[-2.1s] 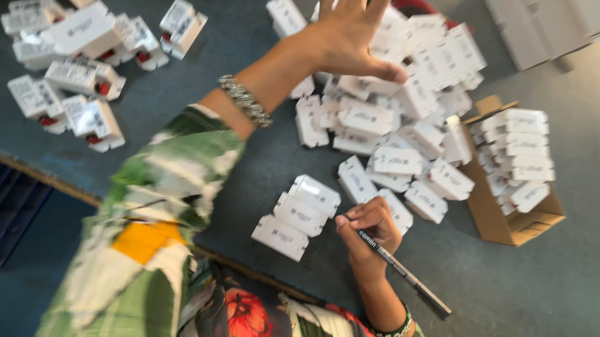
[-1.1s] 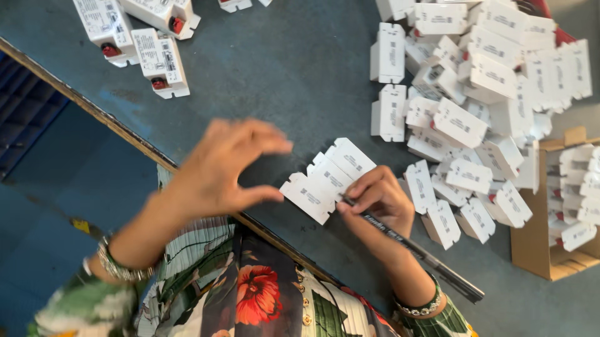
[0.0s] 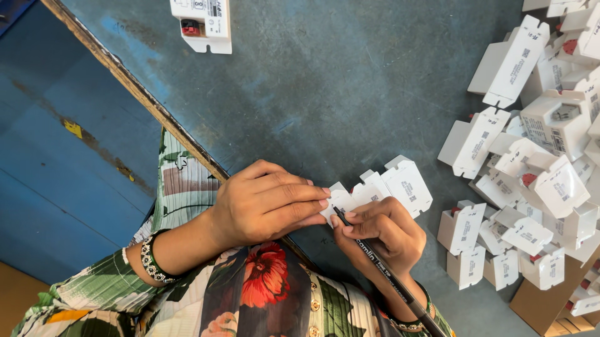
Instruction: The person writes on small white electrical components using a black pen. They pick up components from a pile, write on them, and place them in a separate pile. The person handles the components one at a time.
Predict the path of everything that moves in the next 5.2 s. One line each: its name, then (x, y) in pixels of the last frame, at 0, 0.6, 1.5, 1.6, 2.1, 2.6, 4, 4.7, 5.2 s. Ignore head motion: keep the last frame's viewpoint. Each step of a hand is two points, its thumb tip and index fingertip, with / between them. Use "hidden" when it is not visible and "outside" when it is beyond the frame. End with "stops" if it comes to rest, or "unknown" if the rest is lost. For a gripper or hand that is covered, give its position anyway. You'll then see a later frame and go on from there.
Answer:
black marker pen: (388, 274) (388, 274) (391, 275) (391, 275) (391, 275) (394, 276) (419, 268) (420, 268) (426, 268)
small white electrical component: (336, 207) (337, 208) (337, 208) (337, 208) (338, 208) (337, 208) (341, 223) stops
left hand: (322, 221)/(318, 204) (323, 221)/(319, 204) (323, 221)/(320, 205) (323, 221)/(320, 206) (323, 221)/(320, 206) (323, 222)/(320, 206) (344, 252)/(353, 192) stops
right hand: (334, 219)/(356, 230) (336, 219)/(358, 232) (338, 219)/(360, 233) (338, 219)/(360, 233) (339, 218)/(361, 232) (339, 218)/(361, 232) (360, 212)/(384, 224) (362, 212)/(384, 224) (364, 213)/(390, 226)

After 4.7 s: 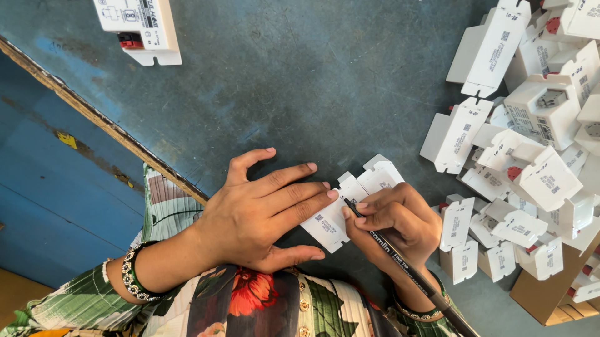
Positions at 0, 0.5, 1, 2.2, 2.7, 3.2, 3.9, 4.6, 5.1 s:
black marker pen: (405, 268) (411, 268) (410, 268) (411, 267) (461, 271) (443, 260) stops
small white electrical component: (352, 195) (352, 195) (352, 195) (352, 195) (357, 206) stops
left hand: (324, 257)/(331, 196) (323, 256)/(331, 196) (323, 256)/(331, 196) (322, 256)/(332, 196) (329, 264)/(340, 186) (352, 250)/(359, 177) (354, 253)/(358, 178) unknown
right hand: (345, 212)/(367, 224) (348, 213)/(373, 226) (348, 210)/(372, 223) (351, 208)/(374, 222) (386, 201)/(409, 218) (371, 194)/(396, 209) (372, 195)/(396, 208) stops

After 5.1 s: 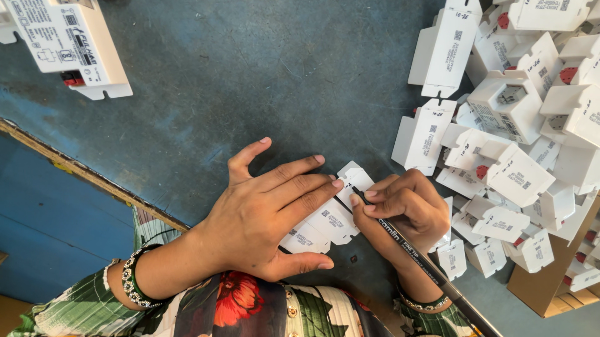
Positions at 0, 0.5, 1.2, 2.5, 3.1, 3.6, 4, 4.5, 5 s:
black marker pen: (424, 263) (423, 262) (428, 262) (436, 292) (412, 251) (414, 254) (414, 254) (439, 244) (434, 303)
left hand: (331, 265)/(334, 186) (332, 265)/(334, 187) (332, 265)/(333, 187) (310, 277)/(321, 184) (322, 265)/(331, 180) (327, 271)/(330, 180) (327, 271)/(330, 180) (326, 270)/(331, 180) (286, 262)/(375, 194)
right hand: (355, 200)/(378, 214) (354, 201)/(377, 214) (356, 197)/(377, 210) (382, 230)/(401, 242) (352, 185)/(368, 197) (352, 188)/(368, 198) (354, 188)/(368, 198) (378, 186)/(395, 201) (383, 242)/(399, 257)

